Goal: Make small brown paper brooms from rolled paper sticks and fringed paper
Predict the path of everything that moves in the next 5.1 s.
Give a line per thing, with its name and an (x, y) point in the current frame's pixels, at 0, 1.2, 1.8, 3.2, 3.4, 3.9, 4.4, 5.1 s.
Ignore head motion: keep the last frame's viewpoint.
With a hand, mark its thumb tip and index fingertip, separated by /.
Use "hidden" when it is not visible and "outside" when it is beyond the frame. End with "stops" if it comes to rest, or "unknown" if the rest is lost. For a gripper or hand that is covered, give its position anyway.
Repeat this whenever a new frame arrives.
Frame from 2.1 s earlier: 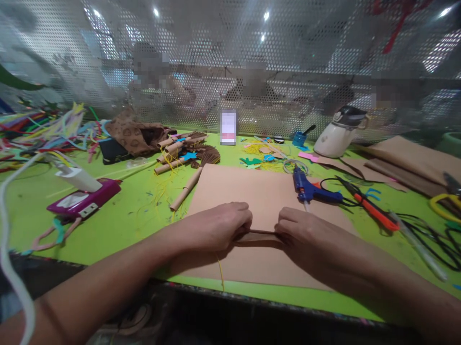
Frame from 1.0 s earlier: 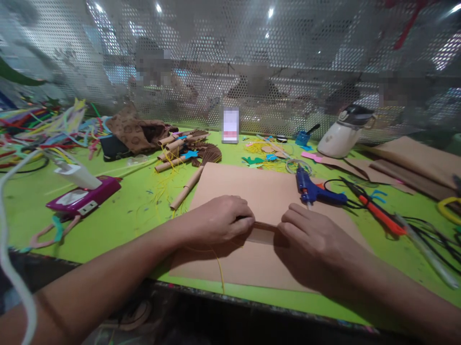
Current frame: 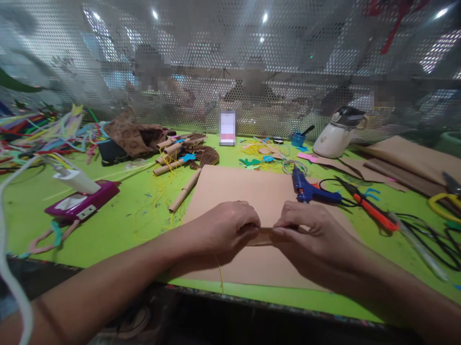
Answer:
pleated brown paper strip: (262, 236) (262, 226) (262, 226) (264, 226) (265, 225) (265, 235) (260, 236) (260, 235)
left hand: (257, 231)/(258, 237) (250, 226)/(247, 231) (247, 225)/(246, 229) (255, 231)/(256, 235) (258, 232)/(257, 234) (258, 228)/(251, 238) (261, 230)/(251, 235) (246, 227)/(243, 236)
right hand: (278, 230)/(276, 241) (282, 228)/(283, 238) (284, 228)/(283, 236) (277, 239)/(277, 246) (273, 237)/(274, 244) (278, 231)/(285, 246) (269, 236)/(272, 245) (278, 237)/(284, 247)

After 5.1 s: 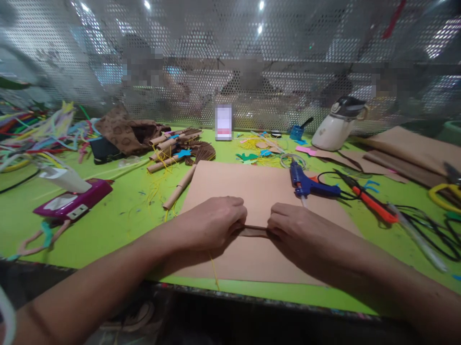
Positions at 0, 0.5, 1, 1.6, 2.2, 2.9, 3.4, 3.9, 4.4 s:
pleated brown paper strip: (256, 231) (255, 232) (255, 225) (258, 222) (261, 218) (259, 224) (256, 222) stops
left hand: (242, 224)/(239, 233) (237, 227)/(234, 235) (236, 223)/(244, 230) (247, 217)/(247, 232) (253, 222)/(253, 227) (253, 224)/(249, 232) (244, 219)/(241, 225) (238, 216)/(238, 223) (240, 214)/(241, 221)
right hand: (275, 233)/(280, 243) (280, 234)/(286, 245) (279, 232)/(285, 245) (270, 227)/(269, 233) (274, 224)/(275, 234) (268, 228)/(267, 238) (275, 222)/(275, 231) (276, 222)/(277, 229) (278, 220)/(277, 227)

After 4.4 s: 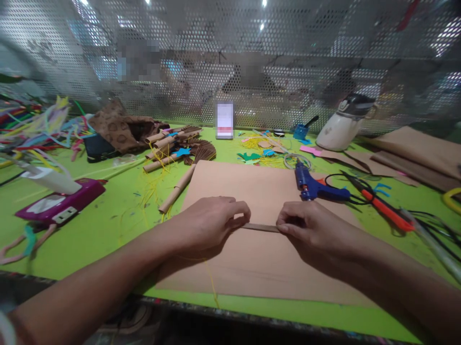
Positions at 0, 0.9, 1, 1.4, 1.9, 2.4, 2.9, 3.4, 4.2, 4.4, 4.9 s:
pleated brown paper strip: (261, 227) (257, 229) (258, 229) (259, 230) (257, 225) (263, 231) (267, 229) (270, 228) (266, 212) (264, 211) (269, 214)
left hand: (243, 220)/(244, 226) (242, 229)/(244, 234) (240, 231)/(237, 237) (240, 241)/(234, 245) (243, 222)/(236, 228) (265, 238)/(250, 240) (254, 233)/(247, 242) (253, 231)/(248, 239) (243, 227)/(249, 212) (240, 218)/(239, 212) (245, 211)/(239, 221)
right hand: (283, 226)/(283, 234) (278, 236)/(272, 242) (282, 238)/(276, 246) (284, 244)/(282, 253) (272, 227)/(271, 233) (273, 237)/(277, 252) (279, 239)/(286, 254) (291, 235)/(290, 244) (309, 220)/(302, 229) (305, 217)/(313, 234) (300, 220)/(314, 234)

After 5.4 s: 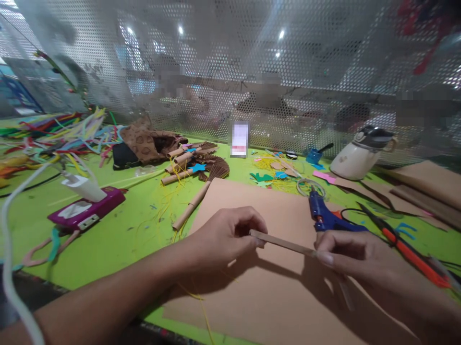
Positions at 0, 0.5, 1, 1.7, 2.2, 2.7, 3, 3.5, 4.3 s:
left hand: (260, 245)/(263, 240) (264, 238)/(264, 237) (262, 232)/(267, 228) (260, 243)/(264, 249) (259, 246)/(263, 251) (259, 242)/(262, 247) (262, 242)/(261, 252) (270, 242)/(264, 258) (270, 240)/(263, 256)
right hand: (316, 257)/(331, 274) (312, 260)/(326, 278) (314, 256)/(327, 275) (311, 256)/(323, 273) (313, 254)/(308, 264) (307, 252)/(294, 225) (302, 251)/(304, 258) (302, 249)/(296, 247) (304, 248)/(299, 246)

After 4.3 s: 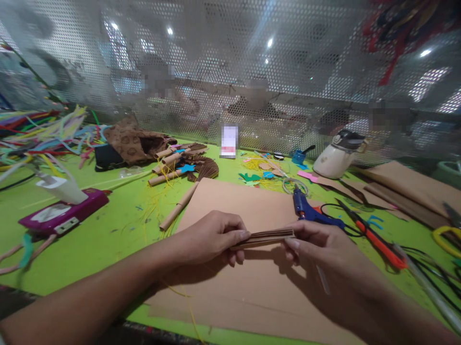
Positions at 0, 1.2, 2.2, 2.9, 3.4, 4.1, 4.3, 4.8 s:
pleated brown paper strip: (267, 237) (268, 232) (272, 228) (271, 231) stops
left hand: (254, 235)/(248, 251) (250, 233)/(246, 245) (250, 234)/(257, 225) (250, 235)/(258, 229) (250, 236)/(252, 230) (248, 238)/(251, 235) (249, 240)/(250, 239) (246, 240)/(248, 242)
right hand: (285, 240)/(281, 239) (292, 236)/(287, 231) (297, 241)/(291, 218) (292, 243)/(284, 221) (289, 243)/(282, 218) (286, 244)/(278, 218) (286, 242)/(278, 224) (285, 238)/(282, 236)

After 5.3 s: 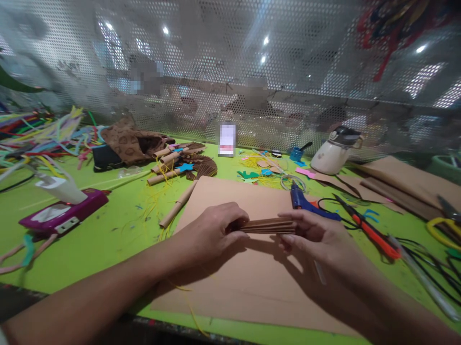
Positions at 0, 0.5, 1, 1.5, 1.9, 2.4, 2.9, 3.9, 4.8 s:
pleated brown paper strip: (267, 226) (262, 223) (264, 230) (264, 230) (258, 236) (258, 225) (257, 217) (274, 223) (274, 226)
left hand: (241, 234)/(247, 234) (243, 238)/(247, 234) (257, 243)/(256, 247) (255, 247)/(252, 251) (254, 253)/(247, 255) (240, 230)/(239, 238) (220, 193)/(221, 194) (266, 235)/(262, 241) (266, 237)/(260, 250)
right hand: (281, 236)/(275, 220) (286, 230)/(277, 211) (286, 226)/(281, 220) (281, 234)/(275, 213) (283, 230)/(284, 239) (284, 223)/(286, 233) (285, 226)/(284, 233) stops

